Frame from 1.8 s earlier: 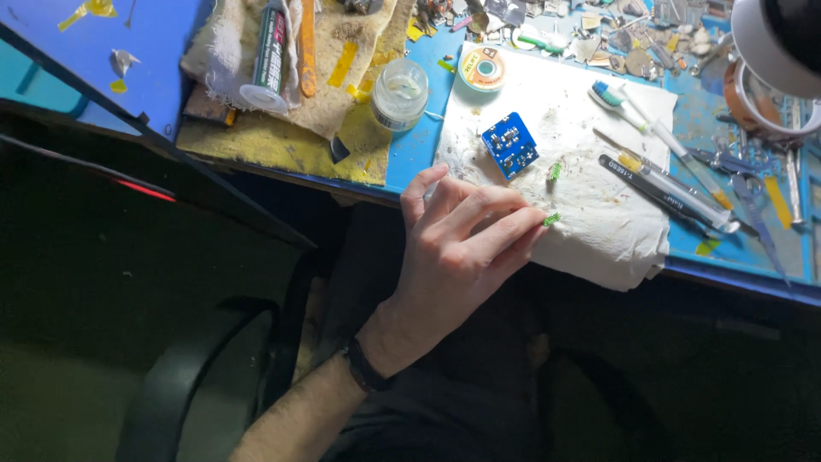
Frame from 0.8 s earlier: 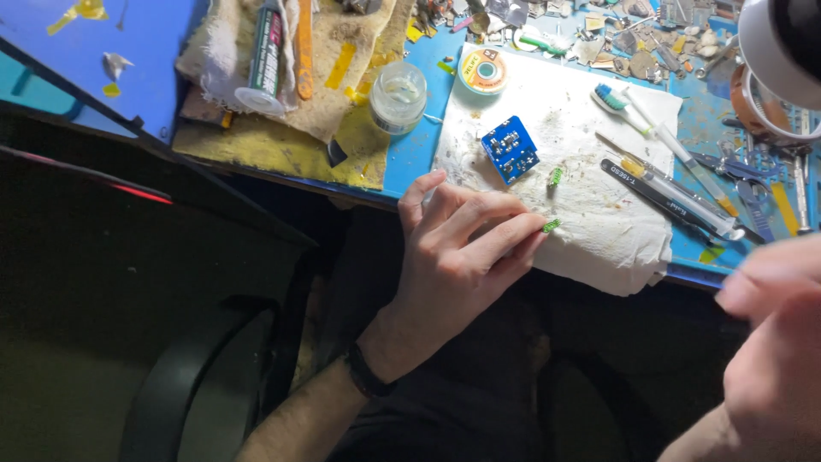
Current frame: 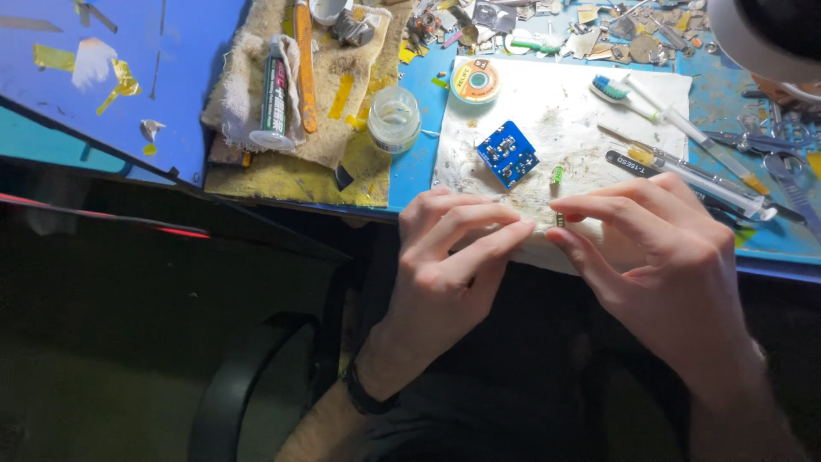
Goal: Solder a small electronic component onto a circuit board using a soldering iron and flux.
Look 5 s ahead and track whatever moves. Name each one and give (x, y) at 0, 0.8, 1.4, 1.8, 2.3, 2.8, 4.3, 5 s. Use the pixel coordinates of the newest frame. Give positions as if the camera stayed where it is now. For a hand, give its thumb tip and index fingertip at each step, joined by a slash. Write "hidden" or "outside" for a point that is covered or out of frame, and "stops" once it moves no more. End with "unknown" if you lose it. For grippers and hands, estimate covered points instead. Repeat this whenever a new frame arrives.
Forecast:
blue circuit board: (508, 154) (508, 154) (508, 140) (496, 156) (491, 152) (459, 172) (496, 183) (498, 229)
small green USB connector: (559, 219) (601, 198) (598, 202) (592, 202) (585, 202) (587, 190) (606, 210) (631, 223)
left hand: (505, 225)/(533, 228) (528, 193)/(519, 111) (506, 160)/(513, 93) (511, 200)/(485, 72) (498, 188)/(457, 82) (375, 215)/(411, 143) (517, 204)/(498, 167) (476, 219)/(487, 184)
right hand: (551, 225)/(561, 211) (602, 205)/(598, 184) (593, 208)/(595, 190) (588, 204)/(587, 191) (579, 210)/(583, 191) (585, 196)/(588, 175) (599, 205)/(604, 196) (625, 223)/(639, 196)

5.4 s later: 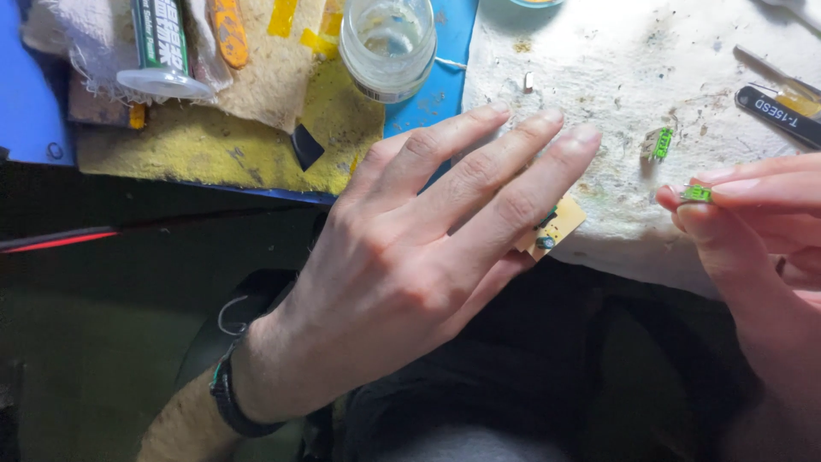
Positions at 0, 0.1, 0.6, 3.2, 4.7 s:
blue circuit board: (553, 225) (549, 230) (539, 242) hidden (543, 206)
small green USB connector: (695, 194) (694, 193) (721, 202) (782, 207) (656, 198)
left hand: (541, 224)/(582, 146) (549, 259)/(577, 150) (544, 258)/(556, 192) unknown
right hand: (689, 201)/(718, 192) (687, 206)/(713, 187) (726, 215)/(742, 189) (785, 219)/(752, 195) (621, 196)/(620, 181)

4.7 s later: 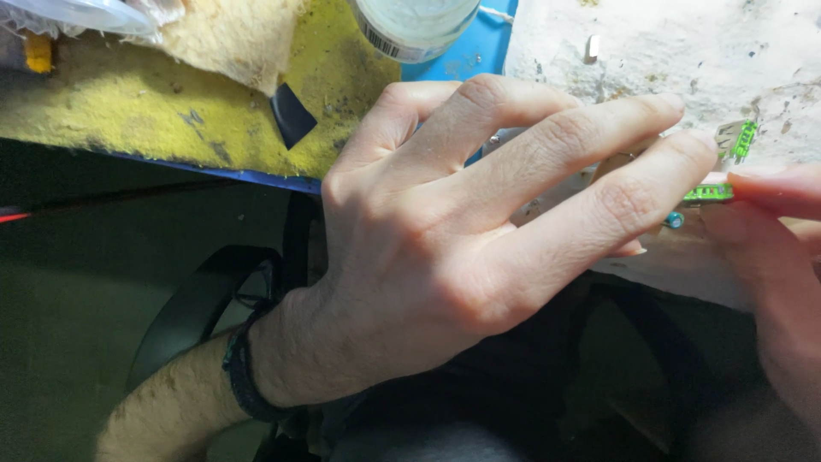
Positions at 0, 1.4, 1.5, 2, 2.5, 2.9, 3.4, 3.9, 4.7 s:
blue circuit board: (661, 216) (668, 215) (669, 216) (658, 212) (653, 214) (649, 214) (647, 208) (642, 213) (659, 208)
small green USB connector: (707, 194) (700, 204) (701, 205) (685, 198) (694, 194) (693, 194) (683, 189) (675, 187) (663, 192)
left hand: (654, 253)/(661, 133) (666, 237)/(668, 126) (670, 240)/(671, 129) (667, 246)/(668, 136) (664, 231)/(665, 123) (662, 226)/(662, 121) (655, 232)/(662, 127) (663, 227)/(667, 123) (692, 248)/(674, 138)
right hand: (667, 188)/(666, 171) (768, 203)/(759, 161) (690, 208)/(678, 163) (702, 209)/(715, 193) (713, 205)/(723, 197) (721, 203)/(728, 196) (712, 201)/(715, 197) (707, 211)/(705, 187) (695, 219)/(695, 197)

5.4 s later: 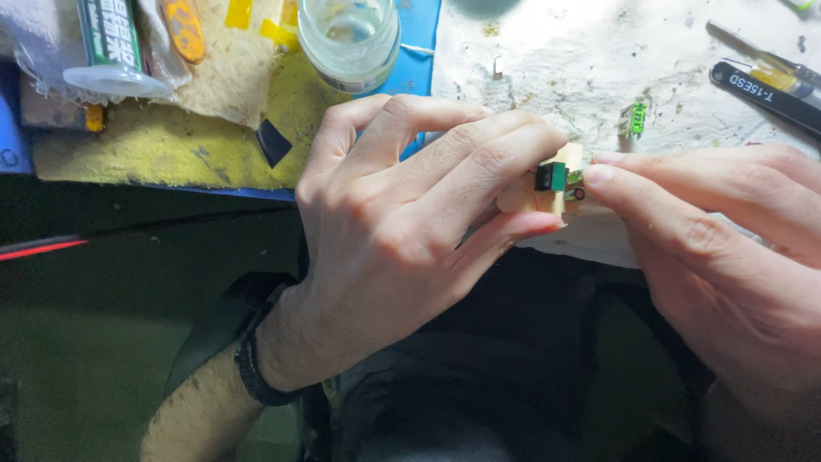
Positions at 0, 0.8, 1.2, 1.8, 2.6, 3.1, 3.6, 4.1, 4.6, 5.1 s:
blue circuit board: (549, 182) (559, 166) (554, 176) (541, 206) (565, 215) (580, 214) (585, 213) (582, 207) (537, 188) (504, 137)
small green USB connector: (575, 177) (583, 157) (579, 168) (566, 201) (576, 208) (593, 205) (592, 206) (591, 201) (563, 179) (536, 149)
left hand: (567, 211)/(556, 134) (565, 179)/(566, 119) (557, 187)/(561, 133) (511, 183)/(536, 162) (540, 187)/(569, 163) (530, 173)/(562, 156) (522, 170)/(556, 153) (525, 162)/(555, 146) (491, 147)/(528, 132) (493, 170)/(527, 154)
right hand: (649, 168)/(641, 147) (544, 183)/(598, 110) (557, 170)/(586, 132) (574, 212)/(591, 199) (609, 232)/(622, 212) (620, 237)/(639, 213) (634, 238)/(633, 210) (631, 227)/(631, 206) unknown

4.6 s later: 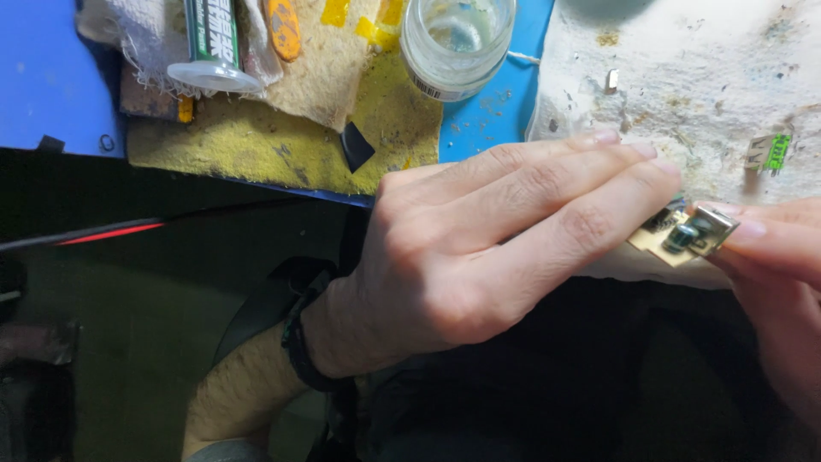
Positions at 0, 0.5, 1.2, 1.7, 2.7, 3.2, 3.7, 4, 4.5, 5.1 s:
blue circuit board: (673, 232) (649, 178) (651, 192) (639, 189) (648, 205) (627, 167) (615, 168) (613, 172) stops
small green USB connector: (712, 227) (684, 190) (665, 203) (658, 198) (694, 203) hidden hidden hidden hidden hidden
left hand: (626, 182)/(664, 165) (629, 210)/(661, 190) (608, 222)/(614, 231) (617, 235)/(627, 228) (632, 217)/(660, 186) (628, 197)/(662, 162) (642, 212)/(638, 106) (665, 232)/(672, 111) (653, 233)/(662, 126) (652, 217)/(660, 155)

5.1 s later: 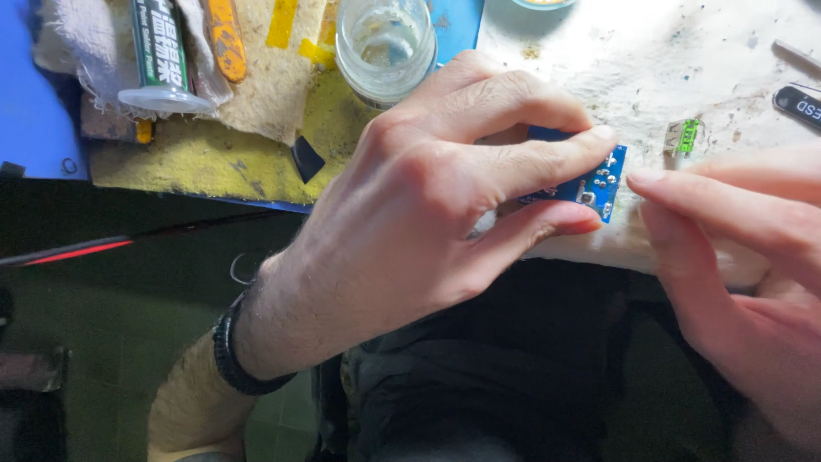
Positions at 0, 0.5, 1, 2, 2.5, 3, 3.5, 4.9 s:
blue circuit board: (580, 176) (585, 173) (570, 177) (586, 115) stops
solder paste syringe with green label: (159, 45) (159, 45) (159, 45) (159, 45) (159, 45) (101, 33) (487, 317) (710, 297)
small white syringe cap: hidden hidden hidden hidden hidden hidden (369, 379) (373, 69)
left hand: (603, 216)/(608, 156) (601, 212)/(604, 161) (599, 232)/(615, 136) (519, 302)/(524, 289) outside (216, 126)/(165, 156) outside/(391, 421) (430, 84)/(289, 56)
right hand: (650, 203)/(644, 178) (645, 212)/(636, 191) (747, 183)/(729, 170) outside (774, 234)/(790, 219) (530, 308)/(530, 288) (507, 277)/(467, 244) (719, 297)/(738, 256)

